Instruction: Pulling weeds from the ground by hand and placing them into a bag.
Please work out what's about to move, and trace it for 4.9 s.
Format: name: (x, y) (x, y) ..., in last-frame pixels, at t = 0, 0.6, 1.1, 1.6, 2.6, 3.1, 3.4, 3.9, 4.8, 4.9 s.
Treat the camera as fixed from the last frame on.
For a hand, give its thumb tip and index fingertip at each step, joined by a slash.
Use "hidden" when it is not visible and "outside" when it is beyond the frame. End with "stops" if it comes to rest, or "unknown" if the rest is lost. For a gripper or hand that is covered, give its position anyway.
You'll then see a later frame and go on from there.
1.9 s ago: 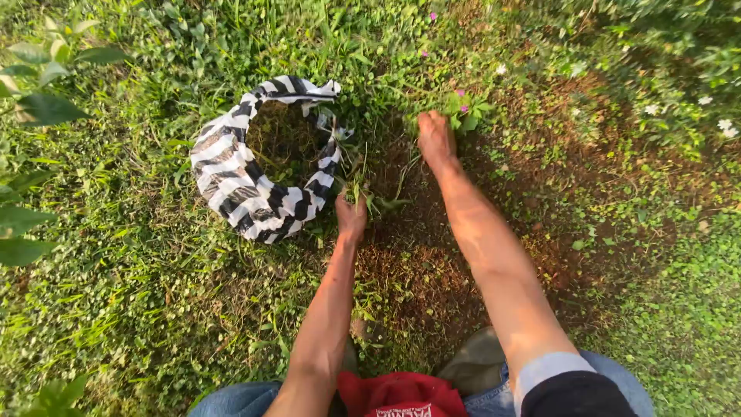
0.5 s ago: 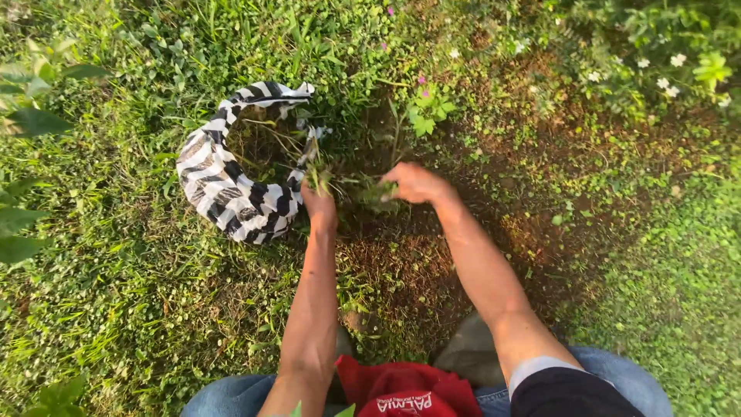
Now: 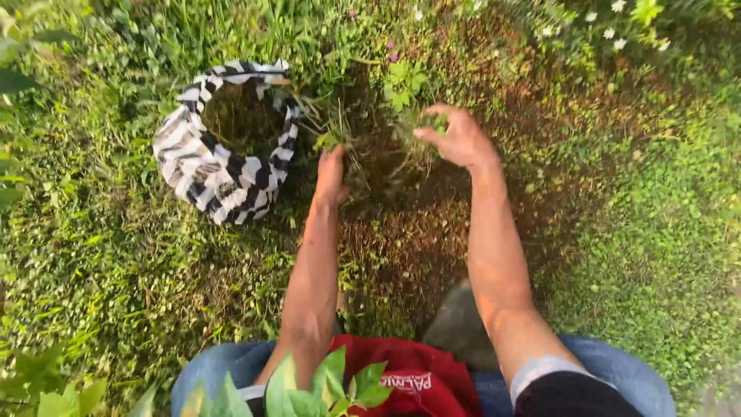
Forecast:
black and white striped plastic bag: (226, 142) (226, 142) (226, 142) (226, 142) (226, 142) (226, 142) (226, 142) (207, 159) (208, 157) (221, 158)
bunch of long-stemmed weeds: (335, 133) (357, 130) (381, 134) (375, 131) (369, 114) (393, 124) (388, 127) (251, 171) hidden hidden
clump of grassy weeds with roots: (421, 130) (426, 135) (417, 149) (416, 148) hidden hidden hidden hidden hidden hidden
left hand: (346, 152)/(343, 147) (378, 142)/(370, 132) (387, 149)/(390, 139) (379, 149)/(385, 130) (368, 123)/(381, 125) (387, 135)/(384, 122) (259, 135)/(244, 128) (229, 184)/(199, 165) (207, 217)/(161, 202) (211, 213)/(166, 198)
right hand: (415, 137)/(417, 118) (427, 141)/(434, 125) (400, 153)/(407, 141) (401, 152)/(403, 144) (375, 154)/(378, 128) (388, 145)/(392, 118) (385, 126)/(412, 123) (263, 183)/(251, 167) (292, 104)/(282, 104) (297, 108)/(292, 107)

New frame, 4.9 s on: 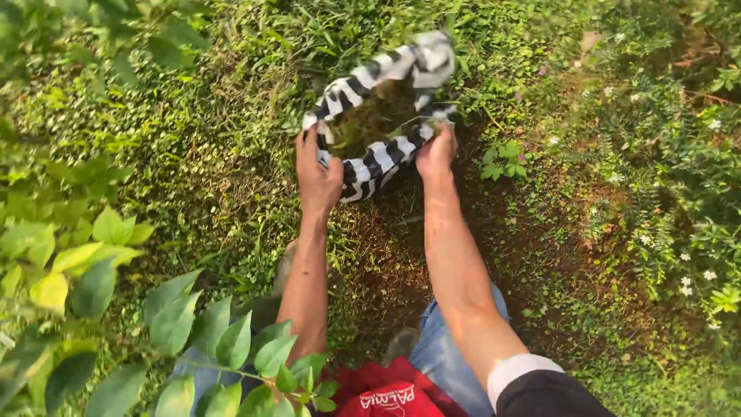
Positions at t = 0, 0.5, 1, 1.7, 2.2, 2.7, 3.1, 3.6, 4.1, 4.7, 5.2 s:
black and white striped plastic bag: (374, 119) (358, 126) (396, 170) (390, 174) (415, 175) (450, 192) stops
small handful of green weeds: hidden hidden hidden hidden hidden hidden hidden (471, 322) (485, 333) (469, 337) (455, 341)
left hand: (331, 156)/(308, 117) (314, 143)/(299, 99) (385, 150)/(379, 114) (442, 198)/(443, 196) (476, 203)/(489, 190) (431, 262)/(433, 256) (433, 266)/(434, 259) (427, 329)/(441, 318) (431, 312)/(430, 317) (447, 302)/(445, 303) (446, 311)/(458, 300)
right hand: (444, 119)/(439, 113) (407, 119)/(407, 103) (442, 150)/(446, 144) (530, 232)/(525, 231) (532, 266)/(532, 268) (472, 299)/(473, 294) (424, 338)/(415, 332) (484, 324)/(480, 320) (486, 340)/(479, 330) (454, 348)/(454, 311) (458, 346)/(449, 339)

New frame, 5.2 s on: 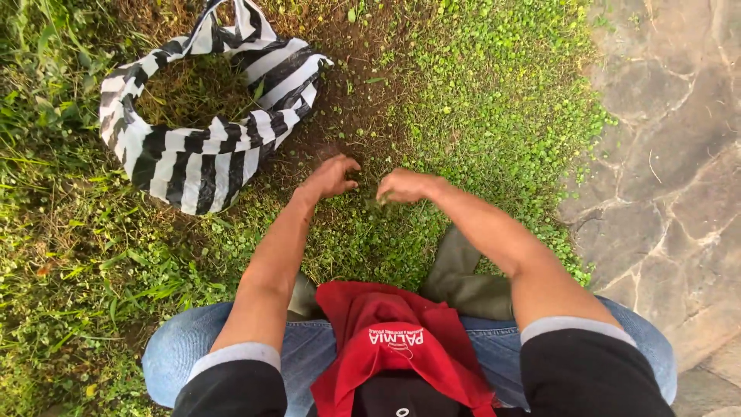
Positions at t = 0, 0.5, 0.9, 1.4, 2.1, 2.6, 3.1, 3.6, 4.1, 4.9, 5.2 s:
small handful of green weeds: (382, 199) (414, 153) (409, 140) (402, 76) (404, 99) (406, 114) (442, 89) (397, 105) (417, 99) (443, 94) (410, 118)
small tuft of weeds and roots: hidden hidden hidden hidden hidden hidden (379, 117) (350, 85) (368, 102) (392, 127) (370, 49)
left hand: (355, 185)/(357, 166) (362, 182)/(366, 176) (369, 162)/(373, 150) (343, 138)/(345, 125) (370, 116)/(371, 109) (378, 112)/(380, 114) (381, 114)/(384, 114) (355, 86)/(354, 78) (381, 115)/(376, 92) (399, 125)/(400, 124) (377, 48)/(378, 46)
right hand: (387, 201)/(377, 203) (408, 150)/(412, 128) (412, 149)/(406, 146) (402, 88)/(398, 80) (395, 120)/(393, 93) (415, 119)/(401, 105) (433, 91)/(432, 84) (402, 116)/(390, 100) (410, 97)/(410, 88) (431, 87)/(436, 79) (394, 122)/(401, 108)

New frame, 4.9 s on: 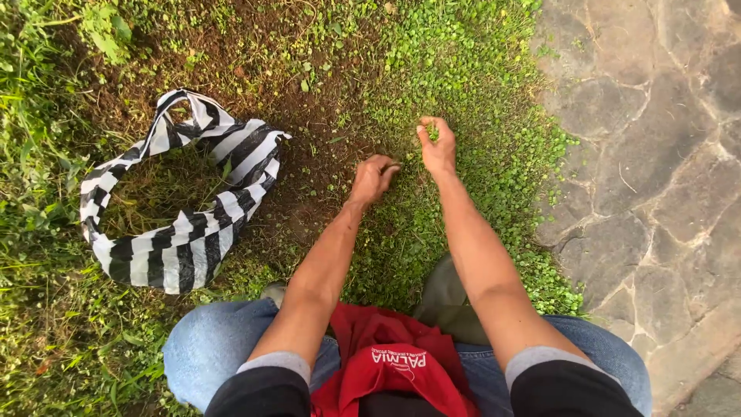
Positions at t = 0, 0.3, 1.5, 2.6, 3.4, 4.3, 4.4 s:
small handful of green weeds: (431, 133) (404, 160) (385, 171) (397, 180) (378, 170) (380, 148) (381, 145)
small tuft of weeds and roots: (388, 169) (358, 109) (339, 129) (348, 145) (362, 173) hidden hidden
left hand: (394, 167)/(394, 165) (365, 107)/(365, 105) (345, 126)/(341, 128) (353, 143)/(353, 141) (360, 176)/(364, 169) (361, 185)/(357, 174) (355, 182)/(358, 177)
right hand: (419, 129)/(422, 121) (389, 165)/(393, 152) (389, 174)/(375, 162) (391, 187)/(389, 183) (378, 169)/(371, 167) (369, 160)/(368, 142) (382, 151)/(373, 143)

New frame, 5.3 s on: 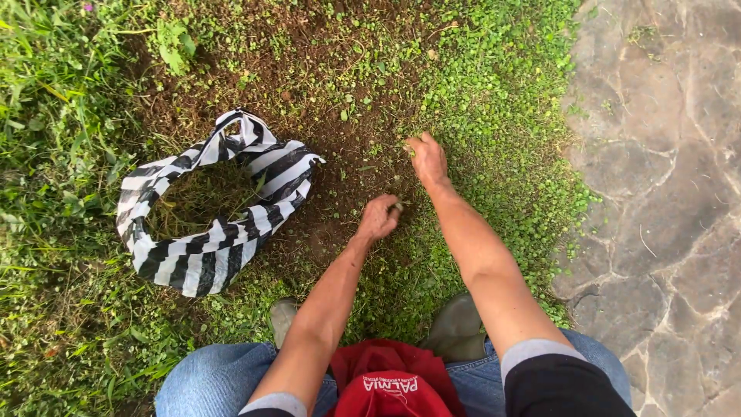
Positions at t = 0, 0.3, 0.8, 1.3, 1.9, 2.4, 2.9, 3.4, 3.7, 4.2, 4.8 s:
small handful of green weeds: (411, 149) (404, 166) (418, 137) (415, 128) (424, 143) (419, 131) (415, 134) (432, 154) (427, 150) (437, 174) (421, 174)
small tuft of weeds and roots: (394, 207) (386, 213) (357, 159) (361, 166) (360, 162) (361, 172) (360, 173) (366, 171) (370, 170) (381, 171) (397, 174)
left hand: (391, 210)/(398, 206) (396, 215)/(393, 218) (368, 156)/(367, 161) (371, 165)/(366, 165) (369, 162)/(365, 166) (371, 172)/(365, 172) (372, 172)/(367, 174) (378, 169)/(374, 174) (378, 171)/(372, 168) (382, 183)/(380, 178) (401, 188)/(400, 168)
right hand: (415, 149)/(408, 140) (400, 169)/(396, 170) (399, 146)/(414, 116) (422, 131)/(411, 124) (414, 143)/(414, 142) (418, 131)/(419, 122) (413, 136)/(415, 131) (426, 148)/(426, 144) (430, 138)/(437, 130) (429, 174)/(424, 170) (419, 178)/(414, 177)

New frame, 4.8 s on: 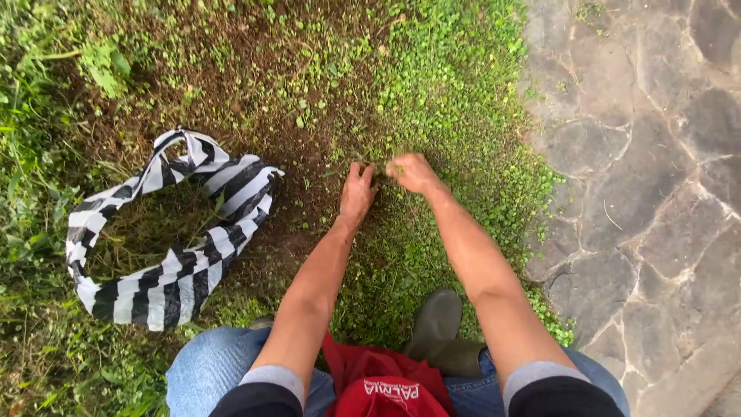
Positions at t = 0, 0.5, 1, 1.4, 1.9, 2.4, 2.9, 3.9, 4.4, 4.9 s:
small handful of green weeds: (394, 170) (395, 173) (384, 194) (385, 166) (372, 163) (371, 152) (382, 147) (415, 150) (409, 161) (403, 182)
small tuft of weeds and roots: (369, 173) (378, 176) (334, 154) (338, 152) (309, 163) (307, 160) (320, 161) (336, 163) (338, 171) (347, 181)
left hand: (375, 186)/(372, 166) (372, 181)/(377, 177) (343, 155)/(335, 148) (334, 151)/(338, 153) (319, 159)/(313, 163) (316, 156)/(316, 158) (329, 163)/(327, 160) (343, 171)/(336, 158) (344, 172)/(347, 169) (359, 182)/(339, 173)
right hand: (392, 174)/(387, 174) (391, 181)/(389, 156) (376, 206)/(375, 205) (372, 173)/(382, 156) (364, 168)/(362, 166) (360, 159)/(359, 157) (388, 143)/(379, 137) (410, 147)/(408, 138) (400, 164)/(404, 162) (396, 188)/(394, 187)

